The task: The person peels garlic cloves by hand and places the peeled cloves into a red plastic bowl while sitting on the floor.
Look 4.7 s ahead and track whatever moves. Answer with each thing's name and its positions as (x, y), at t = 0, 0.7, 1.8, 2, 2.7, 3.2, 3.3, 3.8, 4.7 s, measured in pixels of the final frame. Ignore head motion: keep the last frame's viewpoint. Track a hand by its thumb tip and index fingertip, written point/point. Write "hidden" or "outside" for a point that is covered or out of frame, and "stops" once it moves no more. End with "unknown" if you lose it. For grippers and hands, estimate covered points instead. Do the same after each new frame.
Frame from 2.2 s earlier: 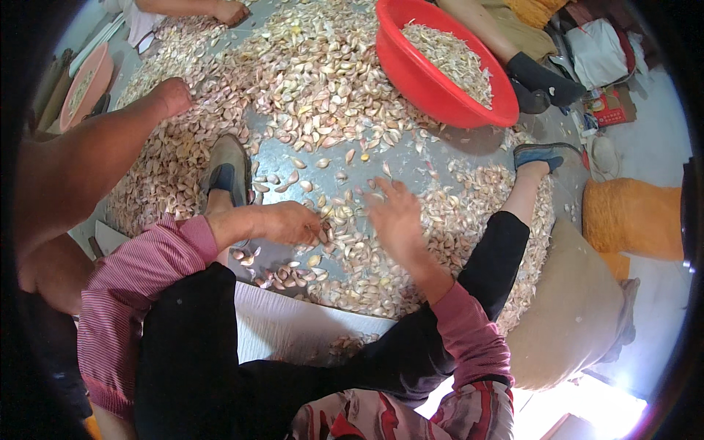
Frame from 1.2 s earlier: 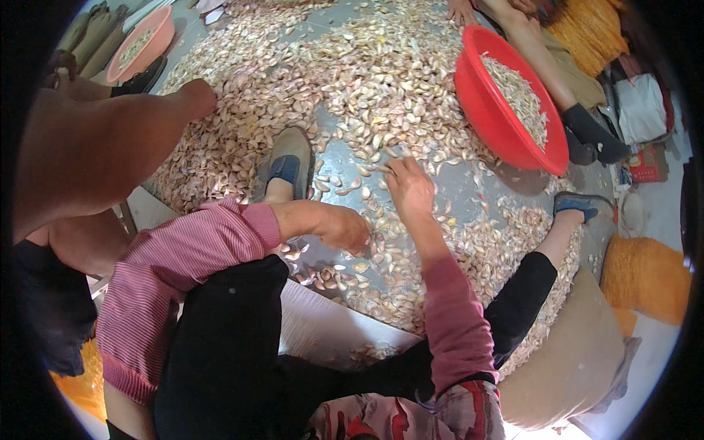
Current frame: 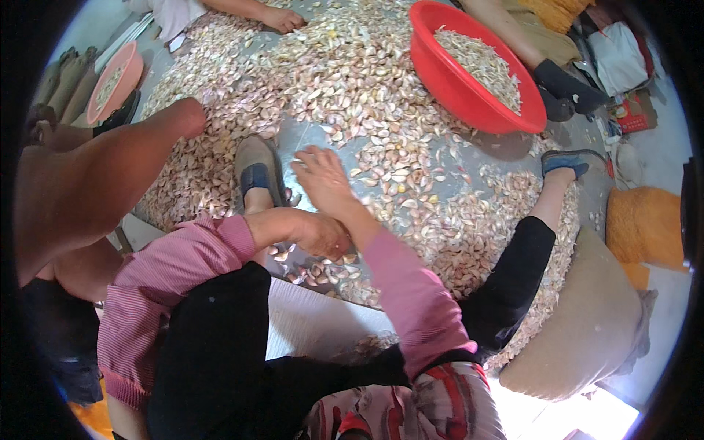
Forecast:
left hand: (332, 262)/(337, 253) (338, 266)/(332, 259) (337, 215)/(331, 215) (343, 215)/(336, 214) (383, 258)/(373, 261) (528, 71)/(521, 83) (526, 41)/(515, 43) (359, 249)/(360, 237) (344, 275)/(348, 264)
right hand: (304, 181)/(297, 163) (434, 177)/(431, 162) (417, 216)/(417, 201) (391, 281)/(383, 274) (394, 257)/(392, 241) (425, 229)/(426, 214) (412, 230)/(413, 215) (437, 198)/(439, 178) (411, 184)/(406, 173)

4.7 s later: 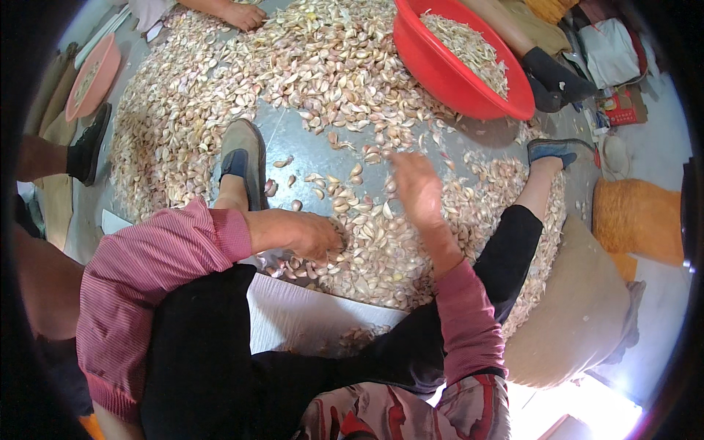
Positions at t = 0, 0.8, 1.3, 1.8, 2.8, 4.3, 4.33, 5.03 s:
left hand: (324, 267)/(328, 256) (323, 260)/(331, 248) (327, 232)/(331, 218) (326, 239)/(331, 228) (349, 222)/(366, 210) (372, 194)/(374, 197) (371, 194)/(374, 195) (315, 226)/(325, 216)
right hand: (393, 171)/(387, 159) (449, 149)/(438, 140) (427, 118)/(427, 100) (381, 163)/(381, 160) (409, 189)/(407, 184) (390, 195)/(375, 199) (389, 195)/(375, 197) (386, 256)/(381, 249)

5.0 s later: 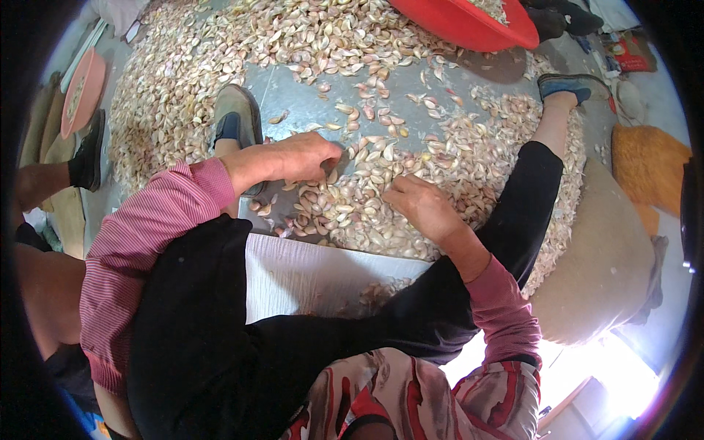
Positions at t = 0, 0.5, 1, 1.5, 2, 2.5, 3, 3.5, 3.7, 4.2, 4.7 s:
dark purplish garlic clove: (269, 145) (269, 145) (269, 145) (269, 145) (269, 145) (269, 145) (269, 145) (279, 115) (284, 102) (272, 76) (457, 116)
left hand: (319, 179)/(329, 168) (321, 181)/(326, 170) (341, 170)/(350, 139) (347, 242)/(377, 203) (340, 231)/(355, 202) (334, 229)/(349, 211) (339, 217)/(343, 197) (330, 122)/(328, 142) (307, 109)/(309, 122) (305, 155)/(306, 153) (283, 144)/(282, 149)
right hand: (398, 203)/(392, 195) (359, 225)/(352, 217) (368, 110)/(361, 84) (405, 139)/(399, 117) (327, 116)/(323, 77) (314, 110)/(304, 96) (291, 97)/(299, 89) (306, 96)/(309, 98) (283, 92)/(288, 92) (275, 75)/(272, 75) (474, 115)/(463, 106)

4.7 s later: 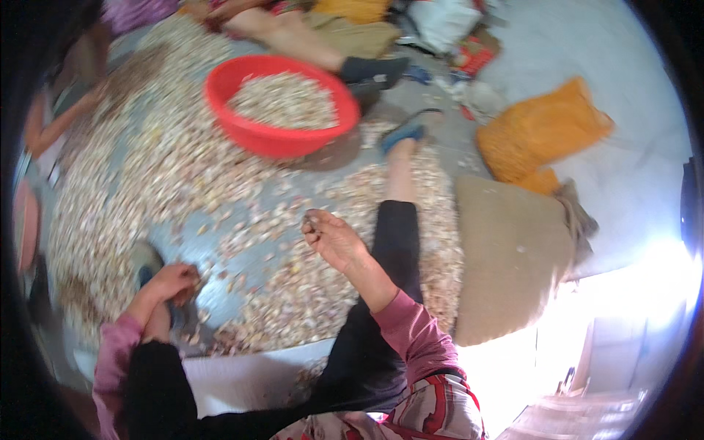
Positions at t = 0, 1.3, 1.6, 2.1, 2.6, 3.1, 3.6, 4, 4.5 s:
papery garlic clove: hidden hidden hidden (263, 254) (247, 263) hidden hidden hidden hidden
left hand: (195, 280)/(195, 284) (204, 265)/(201, 262) (232, 272)/(242, 258) (226, 257)/(231, 256) (242, 266)/(241, 264) (224, 258)/(225, 251) (227, 285)/(229, 277) (208, 275)/(208, 271) (227, 261)/(229, 250)
right hand: (326, 215)/(316, 212) (268, 222)/(262, 210) (272, 227)/(265, 215) (267, 255)/(258, 249) (256, 262)/(254, 255) (262, 281)/(259, 278) (247, 276)/(242, 272) (266, 290)/(259, 284) (268, 270)/(267, 261)

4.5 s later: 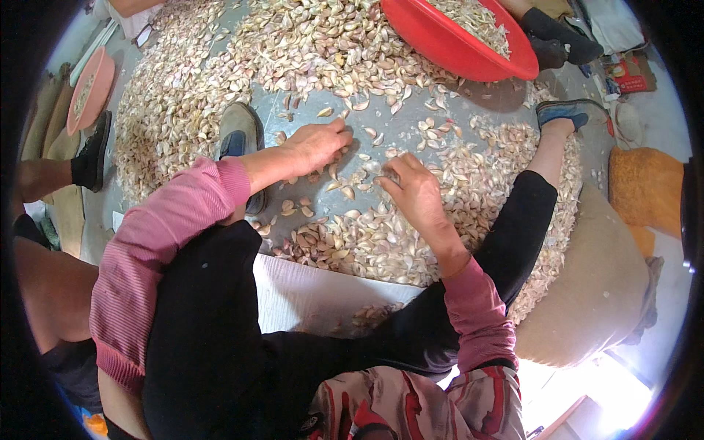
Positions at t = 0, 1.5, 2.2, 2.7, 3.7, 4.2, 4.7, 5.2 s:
left hand: (336, 154)/(342, 143) (353, 197)/(360, 182) (324, 199)/(331, 190) (335, 181)/(336, 174) (327, 175)/(325, 174) (309, 205)/(303, 210) (348, 173)/(337, 173) (346, 199)/(342, 189)
right hand: (383, 181)/(386, 171) (380, 205)/(371, 192) (420, 158)/(419, 152) (394, 167)/(376, 169) (395, 148)/(391, 141) (326, 148)/(324, 140) (360, 168)/(353, 156) (359, 195)/(366, 176)

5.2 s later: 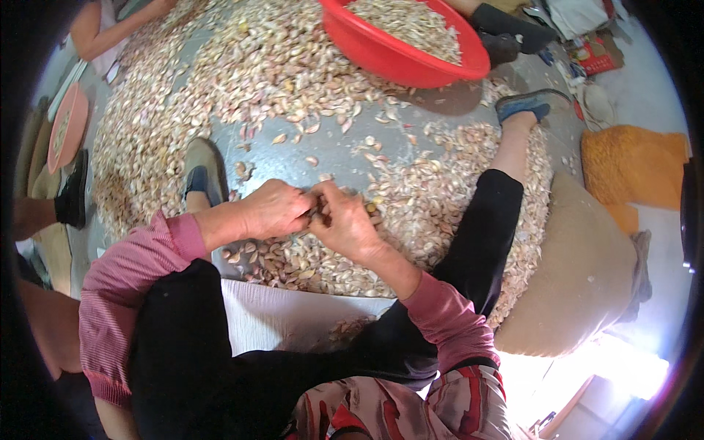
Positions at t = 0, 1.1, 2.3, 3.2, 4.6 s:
left hand: (304, 221)/(300, 212) (312, 218)/(308, 214) (302, 237)/(310, 218) (326, 191)/(326, 191) (290, 229)/(293, 221)
right hand: (315, 216)/(319, 197) (390, 102)/(394, 95) (298, 157)/(288, 145) (339, 184)/(330, 170) (276, 146)/(273, 132)

